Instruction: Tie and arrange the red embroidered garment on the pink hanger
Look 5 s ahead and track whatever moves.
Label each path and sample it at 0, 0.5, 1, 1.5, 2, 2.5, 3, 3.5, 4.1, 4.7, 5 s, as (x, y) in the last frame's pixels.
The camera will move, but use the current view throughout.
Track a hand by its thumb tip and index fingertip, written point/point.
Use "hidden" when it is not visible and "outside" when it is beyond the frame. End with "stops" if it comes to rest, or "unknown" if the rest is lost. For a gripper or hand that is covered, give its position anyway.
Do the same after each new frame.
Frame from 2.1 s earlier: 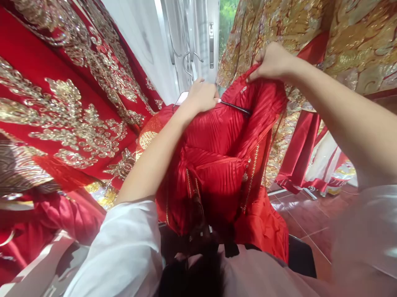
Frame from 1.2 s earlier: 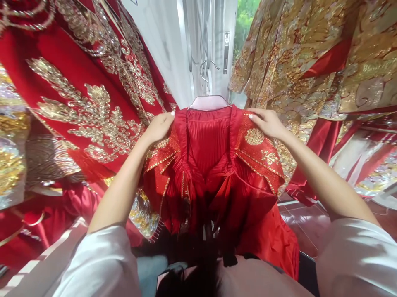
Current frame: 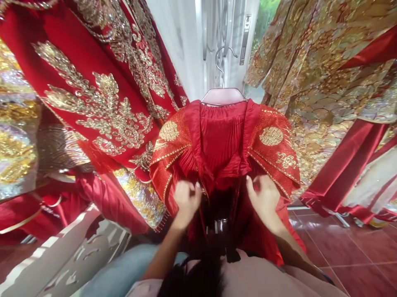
left hand: (201, 183)/(198, 190) (213, 193)/(215, 190) (214, 205)/(219, 205) (213, 190)/(215, 190) (213, 195)/(216, 198) (215, 200)/(215, 210) (209, 196)/(210, 194) (226, 179)/(236, 182) (215, 184)/(219, 194) (223, 191)/(219, 197) (221, 190)/(221, 195)
right hand: (245, 179)/(248, 184) (215, 190)/(213, 192) (216, 194)/(217, 200) (217, 189)/(217, 194) (218, 175)/(216, 178) (219, 175)/(217, 171) (221, 190)/(223, 198) (222, 196)/(219, 199) (219, 185)/(221, 180) (224, 186)/(225, 181) (228, 181)/(224, 178)

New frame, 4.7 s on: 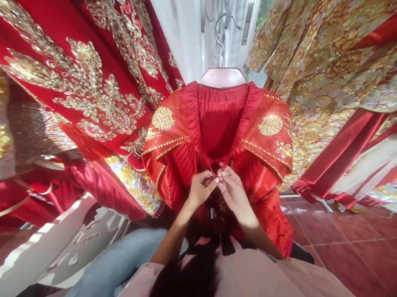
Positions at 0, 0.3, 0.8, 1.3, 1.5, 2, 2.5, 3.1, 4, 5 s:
red pleated skirt with gold embroidery and drawstring: (217, 153) (217, 153) (219, 161) (214, 163) (214, 160) (215, 161) (214, 160) (215, 159) (221, 149) (217, 154)
left hand: (220, 179)/(215, 185) (217, 178)/(217, 183) (197, 130)/(178, 135) (168, 132)/(160, 139) (171, 119)/(170, 118) (224, 120)/(212, 129) (213, 131)/(208, 137) (202, 119)/(201, 124) (178, 73)/(182, 80) (173, 107)/(165, 94)
right hand: (221, 174)/(222, 169) (225, 169)/(221, 167) (263, 138)/(258, 132) (278, 104)/(270, 80) (245, 120)/(239, 115) (217, 123)/(214, 125) (216, 129)/(209, 130) (239, 116)/(241, 117) (269, 80)/(270, 98) (281, 121)/(272, 114)

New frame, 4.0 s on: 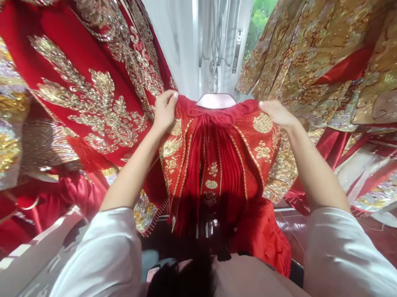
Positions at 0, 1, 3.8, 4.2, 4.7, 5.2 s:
red pleated skirt with gold embroidery and drawstring: (216, 161) (212, 166) (227, 169) (227, 169) (210, 169) (210, 162)
red jacket with gold embroidery: (264, 235) (264, 235) (131, 187) (126, 210) (111, 183) (139, 159)
left hand: (179, 97)/(182, 101) (173, 124)/(166, 112) (120, 207)/(53, 180) (113, 181)/(101, 183) (126, 139)/(116, 134) (164, 116)/(158, 110)
right hand: (254, 105)/(256, 118) (267, 137)/(259, 130) (136, 135)/(120, 135) (91, 188)/(77, 170) (169, 118)/(172, 124) (167, 105)/(166, 100)

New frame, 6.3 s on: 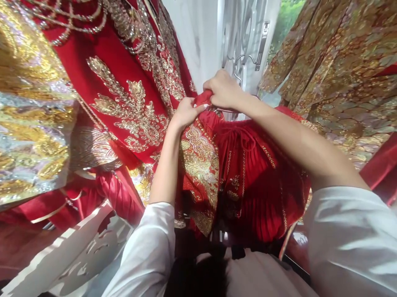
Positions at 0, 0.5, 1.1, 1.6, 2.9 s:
red jacket with gold embroidery: (198, 165) (199, 166) (198, 169) (202, 168) (212, 165)
pink hanger: (231, 107) (240, 103) stops
right hand: (207, 95)/(205, 98) (263, 107)/(266, 117) (243, 119)/(239, 122) (225, 121)/(223, 124) (248, 119)/(245, 124)

